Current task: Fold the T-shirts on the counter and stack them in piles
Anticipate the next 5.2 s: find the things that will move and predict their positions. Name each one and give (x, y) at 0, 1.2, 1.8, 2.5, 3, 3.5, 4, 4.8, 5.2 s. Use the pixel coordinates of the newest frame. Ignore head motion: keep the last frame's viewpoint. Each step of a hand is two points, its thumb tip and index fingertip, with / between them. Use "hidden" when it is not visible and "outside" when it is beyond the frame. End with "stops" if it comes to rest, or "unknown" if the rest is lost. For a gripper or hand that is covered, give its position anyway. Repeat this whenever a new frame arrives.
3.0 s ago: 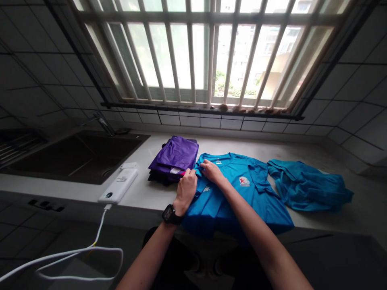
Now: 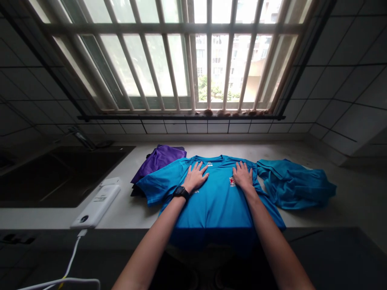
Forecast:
stack of folded shirts with purple one: (158, 163) (156, 167) (156, 166) (140, 166) stops
crumpled teal T-shirt: (295, 184) (295, 184) (295, 184) (295, 184) (295, 184) (300, 186) (318, 187) stops
left hand: (207, 174)/(208, 165) (184, 158)/(173, 149) (190, 157)/(177, 146) (168, 160)/(158, 151) (199, 171)/(194, 166) (198, 166)/(193, 160) (198, 166)/(193, 159) (200, 164)/(196, 157) (200, 164)/(196, 158)
right hand: (235, 168)/(236, 163) (220, 174)/(217, 167) (220, 174)/(217, 168) (221, 174)/(217, 168) (225, 169)/(227, 162) (256, 165)/(257, 157) (278, 168)/(280, 166) (252, 166)/(253, 159) (240, 180)/(245, 181)

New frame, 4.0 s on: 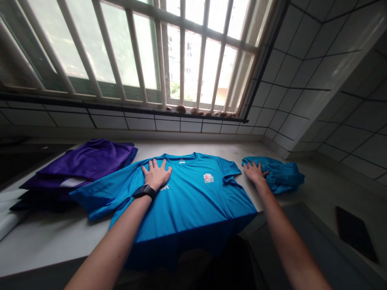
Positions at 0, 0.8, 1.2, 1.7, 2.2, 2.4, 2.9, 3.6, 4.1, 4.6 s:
left hand: (169, 166)/(163, 160) (171, 164)/(166, 157) (172, 164)/(167, 158) (172, 164)/(167, 157) (171, 166)/(167, 159) (171, 164)/(171, 165) (177, 169)/(173, 163) stops
right hand: (246, 163)/(247, 162) (225, 163)/(225, 157) (215, 176)/(219, 178) (206, 170)/(204, 165) (190, 169)/(190, 163) (196, 164)/(196, 158) (196, 167)/(196, 164) (216, 159)/(212, 155) (250, 171)/(248, 162) (236, 164)/(237, 164)

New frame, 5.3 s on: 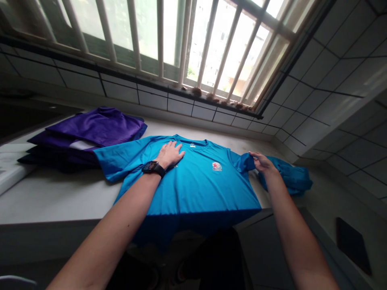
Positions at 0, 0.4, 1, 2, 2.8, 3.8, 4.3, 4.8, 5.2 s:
left hand: (183, 152)/(181, 145) (184, 151)/(180, 145) (184, 152)/(180, 145) (184, 152)/(181, 145) (184, 152)/(181, 146) (183, 151)/(182, 148) (114, 165)/(85, 164) (115, 156)/(104, 159) (106, 160)/(101, 162)

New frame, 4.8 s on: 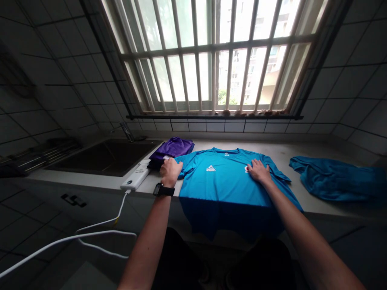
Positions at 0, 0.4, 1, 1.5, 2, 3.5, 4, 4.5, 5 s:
blue T-shirt with white logos: (229, 181) (229, 182) (228, 182) (228, 181) (228, 182) (228, 175) (228, 183) (229, 182) (228, 171)
left hand: (178, 162)/(174, 165) (175, 165)/(172, 167) (196, 159)/(196, 162) (199, 174)/(197, 174) (208, 162)/(207, 159) (204, 153)/(202, 148) (200, 168)/(204, 164) (205, 172)/(207, 164) (206, 153)/(207, 151)
right hand: (247, 164)/(250, 160) (247, 164)/(250, 160) (247, 164)/(250, 160) (247, 164)/(250, 160) (247, 164)/(250, 159) (254, 159)/(263, 161) (263, 170)/(261, 171) (255, 177)/(251, 175) (256, 158)/(252, 157)

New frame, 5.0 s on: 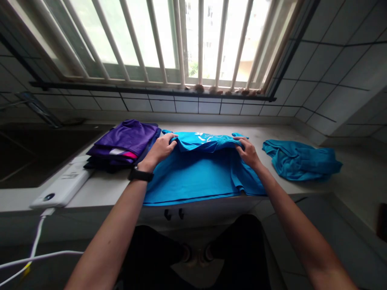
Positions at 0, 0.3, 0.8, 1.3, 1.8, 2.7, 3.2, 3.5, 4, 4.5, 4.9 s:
blue T-shirt with white logos: (204, 161) (208, 169) (207, 168) (208, 170) (206, 171) (205, 167) (204, 170) (209, 169) (212, 169) (211, 182) (213, 179)
left hand: (176, 142)/(179, 139) (171, 186)/(165, 188) (188, 194)/(186, 193) (175, 194)/(177, 199) (180, 203)/(184, 187) (199, 198)/(189, 199) (172, 200)/(169, 176) (165, 204)/(182, 191) (169, 201)/(186, 194) (165, 218)/(176, 216) (171, 159)/(163, 165)
right hand: (234, 145)/(230, 144) (251, 177)/(250, 179) (245, 165)/(246, 158) (259, 160)/(257, 159) (242, 196)/(237, 201) (238, 148)/(233, 145) (213, 179)/(214, 167) (221, 168)/(216, 158) (231, 209)/(216, 199) (250, 212)/(233, 207) (254, 165)/(242, 156)

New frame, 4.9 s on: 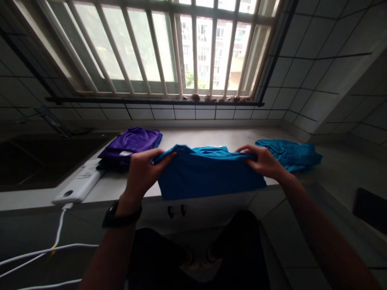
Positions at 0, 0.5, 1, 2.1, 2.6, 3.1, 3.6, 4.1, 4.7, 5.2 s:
blue T-shirt with white logos: (209, 171) (205, 166) (204, 167) (193, 179) (199, 167) (193, 173) (129, 119) (131, 144) stops
left hand: (173, 155)/(167, 161) (191, 164)/(190, 156) (197, 172)/(188, 163) (161, 198)/(173, 195) (183, 160)/(184, 147) (178, 196)/(185, 177) (100, 145)/(110, 129) (133, 165)/(136, 157) (176, 157)/(179, 156) (183, 161)/(184, 160)
right hand: (243, 158)/(233, 152) (218, 163)/(218, 156) (216, 154)/(212, 150) (216, 199)/(205, 198) (216, 159)/(218, 148) (212, 171)/(212, 168) (159, 99)/(159, 93) (136, 151)/(133, 150) (198, 161)/(189, 159) (233, 166)/(227, 164)

